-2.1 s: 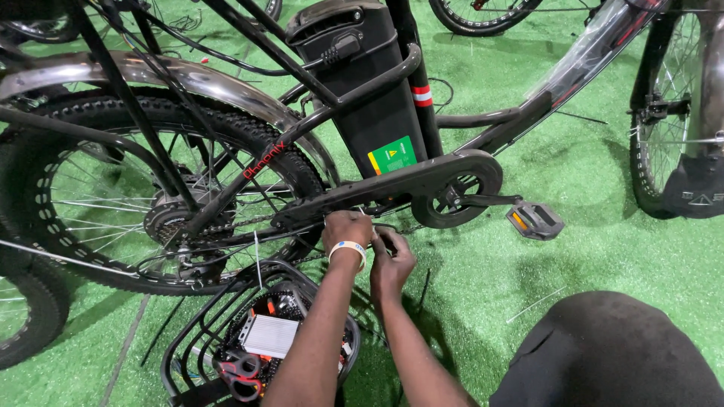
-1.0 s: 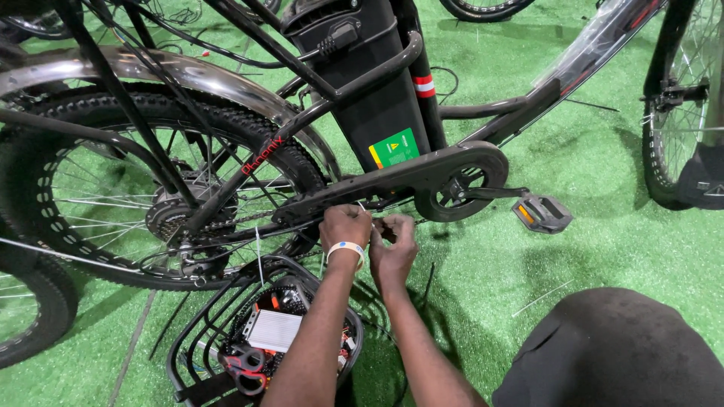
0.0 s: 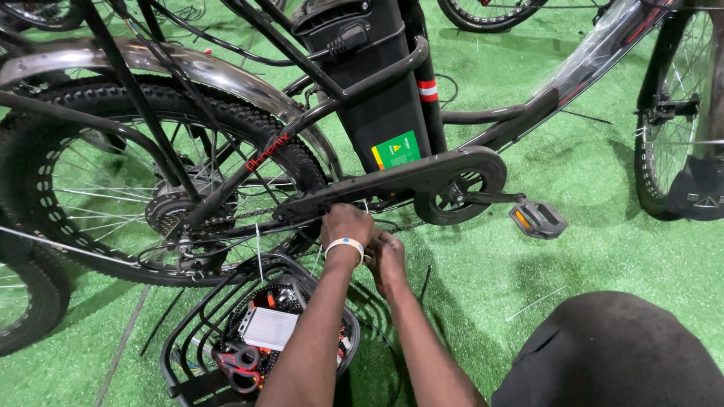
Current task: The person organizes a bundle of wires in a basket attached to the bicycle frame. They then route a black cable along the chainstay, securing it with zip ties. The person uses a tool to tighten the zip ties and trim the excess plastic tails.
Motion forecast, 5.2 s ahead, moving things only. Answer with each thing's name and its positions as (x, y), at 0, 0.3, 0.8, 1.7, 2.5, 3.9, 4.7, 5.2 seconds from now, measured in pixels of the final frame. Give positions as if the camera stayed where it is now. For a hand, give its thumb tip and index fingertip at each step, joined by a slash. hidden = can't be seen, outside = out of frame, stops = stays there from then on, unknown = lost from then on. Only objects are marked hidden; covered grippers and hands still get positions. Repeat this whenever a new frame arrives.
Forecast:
thin black cable: (377, 227) (379, 223) (366, 221) (387, 211) (387, 209) (368, 229) stops
left hand: (359, 215)/(361, 224) (359, 217)/(363, 224) (355, 221)/(351, 225) (355, 212)/(354, 219) (357, 210)/(351, 217) (353, 208)/(352, 212) (357, 209)/(349, 216) (358, 208)/(357, 211)
right hand: (369, 238)/(367, 232) (367, 229)/(359, 230) (374, 229)/(367, 238) (377, 226)/(370, 241) (380, 223)/(374, 231) (395, 201)/(385, 205) (386, 202)/(380, 206) (406, 200)/(402, 206)

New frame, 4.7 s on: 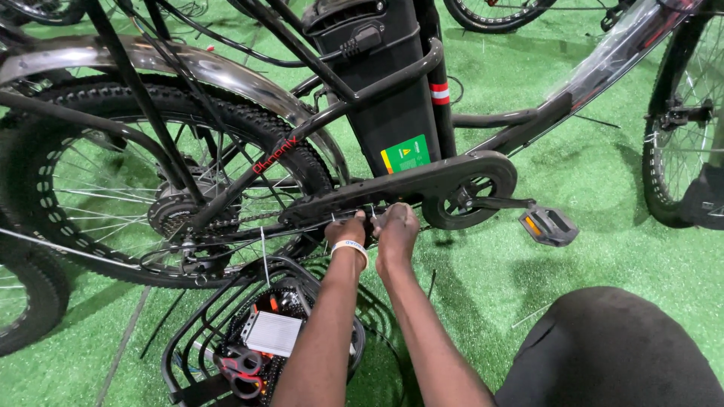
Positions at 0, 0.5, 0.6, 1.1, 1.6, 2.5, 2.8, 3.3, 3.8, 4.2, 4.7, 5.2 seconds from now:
red and grey handled cutters: hidden hidden hidden hidden hidden hidden (299, 300) (311, 304) (310, 302) (305, 291) (292, 285) (279, 274)
silver controller box with wires: (271, 335) (271, 335) (271, 335) (271, 335) (271, 335) (265, 333) (287, 297) stops
white zip tie: (374, 213) (377, 214) (379, 227) stops
left hand: (364, 214)/(355, 222) (365, 213)/(364, 217) (361, 212)/(361, 215) (347, 258)/(349, 257) (291, 267)/(280, 257) (268, 313)/(267, 318) (283, 331)/(274, 327) (295, 311)/(287, 315) (317, 352)/(296, 350) (317, 332)/(284, 329) (275, 300)/(271, 302) (255, 279)/(266, 281)
right hand: (395, 210)/(389, 215) (417, 209)/(412, 215) (441, 218)/(427, 230) (389, 232)/(382, 233) (388, 267)/(391, 269) (319, 299)/(322, 297) (327, 301)/(332, 302) (336, 309)/(339, 305) (324, 308)/(327, 303) (317, 272)/(315, 267) (307, 286)/(292, 264) (287, 286)/(296, 284)

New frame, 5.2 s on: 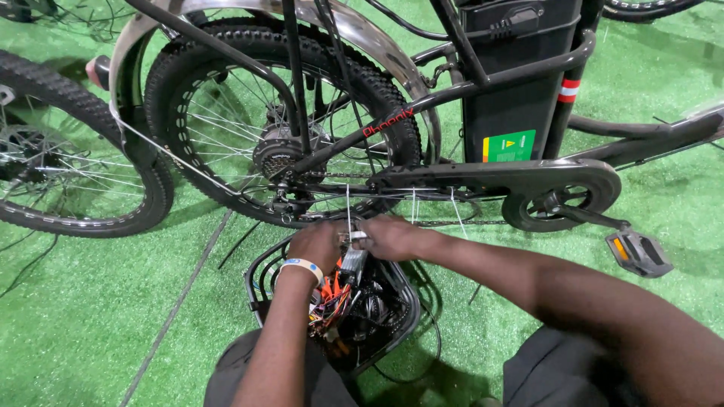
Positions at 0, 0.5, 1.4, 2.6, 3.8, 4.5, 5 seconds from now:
red and grey handled cutters: (358, 236) (372, 237) (375, 218) (375, 215) (452, 222) (452, 213) (454, 212)
white zip tie: (348, 210) (351, 200) (345, 194) (345, 194) (352, 190) stops
left hand: (336, 236)/(343, 240) (344, 221)/(349, 219) (341, 207)/(340, 202) (340, 208)/(340, 202) (419, 217)/(421, 211) (413, 215)/(420, 208) (413, 216)/(419, 210)
right hand: (364, 250)/(370, 249) (368, 263)/(367, 254) (372, 229)/(381, 235) (371, 231)/(378, 233) (452, 240)/(457, 226) (454, 230)/(456, 217) (460, 228)/(462, 213)

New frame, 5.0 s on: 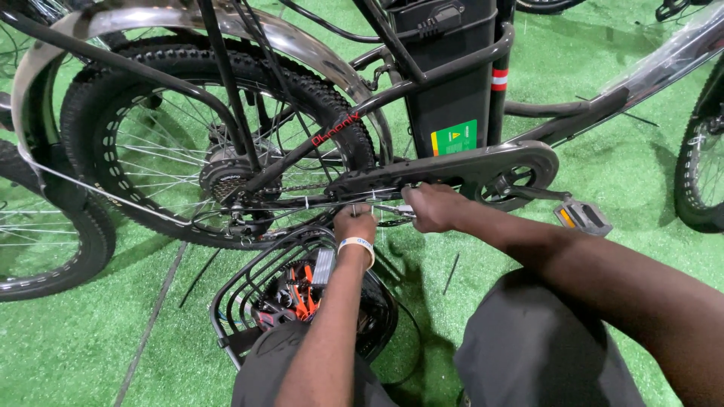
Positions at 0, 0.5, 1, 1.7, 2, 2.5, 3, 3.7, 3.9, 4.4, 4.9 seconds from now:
red and grey handled cutters: (407, 209) (461, 218) (451, 210) (445, 201) (445, 212) (432, 222) (348, 224) (314, 234) (322, 231) (319, 219) (322, 236)
white zip tie: (408, 205) (408, 205) (416, 199) (415, 195) (406, 187) stops
left hand: (368, 218)/(374, 211) (408, 205)/(406, 211) (421, 210)/(417, 201) (419, 211)/(415, 201) (411, 211)/(417, 207) (377, 226)/(388, 228) (305, 250)/(308, 251) (259, 270)/(258, 270) (269, 265)/(267, 261) (285, 249)/(280, 248) (305, 225)/(301, 226)
right hand: (415, 224)/(415, 209) (460, 233)/(462, 221) (451, 221)/(455, 210) (461, 210)/(456, 192) (462, 223)/(455, 202) (433, 242)/(437, 229) (348, 244)/(361, 224) (311, 256)/(323, 231) (320, 251)/(333, 227) (316, 242)/(329, 228) (320, 246)/(325, 240)

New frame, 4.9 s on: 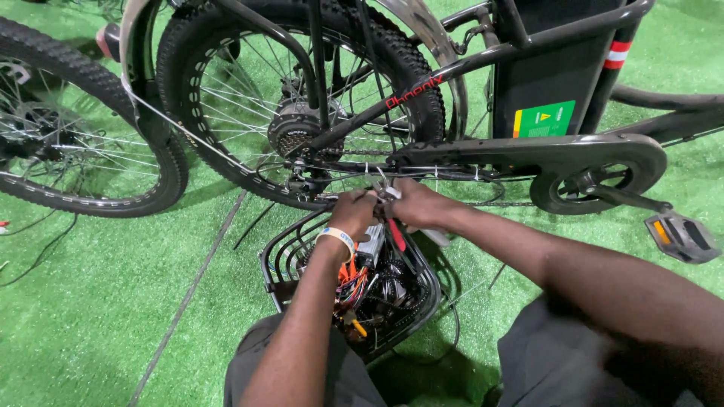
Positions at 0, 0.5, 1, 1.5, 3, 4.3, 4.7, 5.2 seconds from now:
red and grey handled cutters: (391, 203) (376, 215) (331, 257) stops
thin black cable: (481, 203) (481, 203) (481, 203) (481, 203) (450, 202) (445, 186) (451, 183) (437, 207)
left hand: (371, 191)/(366, 192) (372, 197)/(358, 205) (322, 233)/(307, 226) (393, 173)/(394, 182) (408, 177)/(389, 177) (417, 185)/(408, 180) (419, 180)/(416, 177) (419, 185)/(414, 179)
right hand: (385, 215)/(389, 209) (375, 218)/(382, 203) (396, 224)/(399, 207) (493, 169)/(491, 179) (490, 170)/(482, 181) (455, 195)/(450, 196) (462, 190)/(458, 193) (447, 219)/(443, 223)

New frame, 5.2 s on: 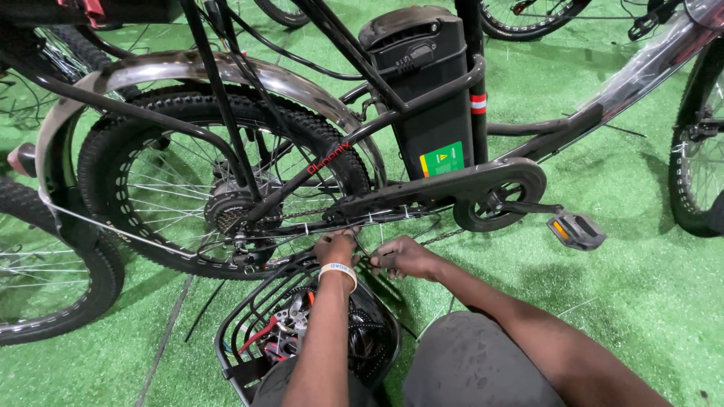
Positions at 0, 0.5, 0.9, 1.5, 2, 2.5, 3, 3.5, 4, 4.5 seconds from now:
red and grey handled cutters: (282, 320) (282, 320) (282, 320) (282, 320) (296, 307) (300, 315) (318, 299) (383, 266) (392, 254) (405, 228)
silver controller box with wires: hidden hidden hidden (284, 306) (319, 302) stops
thin black cable: (365, 253) (367, 258) (358, 258) (353, 263) stops
left hand: (348, 237)/(343, 232) (347, 240)/(344, 233) (330, 239)/(333, 237) (256, 272)/(254, 276) (268, 263)/(265, 270) (272, 260)/(268, 265) (293, 244)/(290, 256) (373, 231)/(351, 242) (373, 244)/(373, 242) (385, 215)/(396, 224)
right hand: (375, 263)/(374, 267) (378, 271)/(378, 275) (380, 269)/(377, 265) (300, 326)/(306, 311) (277, 336)/(284, 338) (307, 316)/(326, 285) (333, 287)/(333, 281) (392, 264)/(396, 257) (395, 256)/(402, 249) (405, 243)/(410, 233)

